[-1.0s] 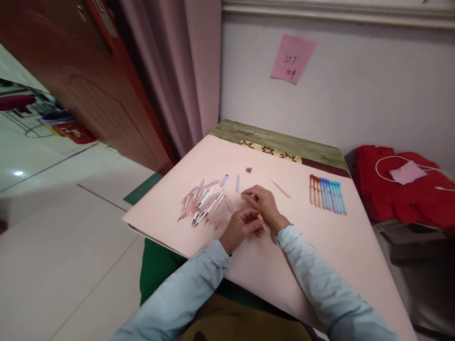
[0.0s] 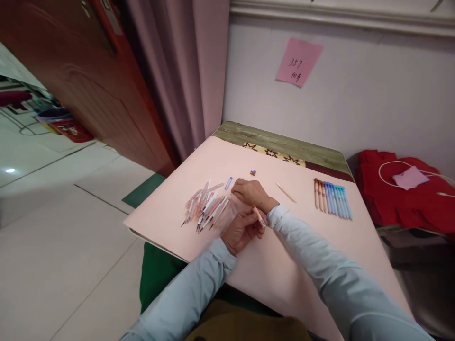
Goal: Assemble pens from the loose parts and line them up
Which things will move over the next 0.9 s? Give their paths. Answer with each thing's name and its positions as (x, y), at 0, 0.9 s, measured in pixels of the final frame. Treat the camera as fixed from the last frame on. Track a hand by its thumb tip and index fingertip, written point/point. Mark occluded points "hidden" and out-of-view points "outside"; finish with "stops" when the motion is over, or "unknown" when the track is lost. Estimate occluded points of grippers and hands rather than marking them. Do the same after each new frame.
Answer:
right hand: (236, 192)/(234, 194) (259, 198)/(257, 199)

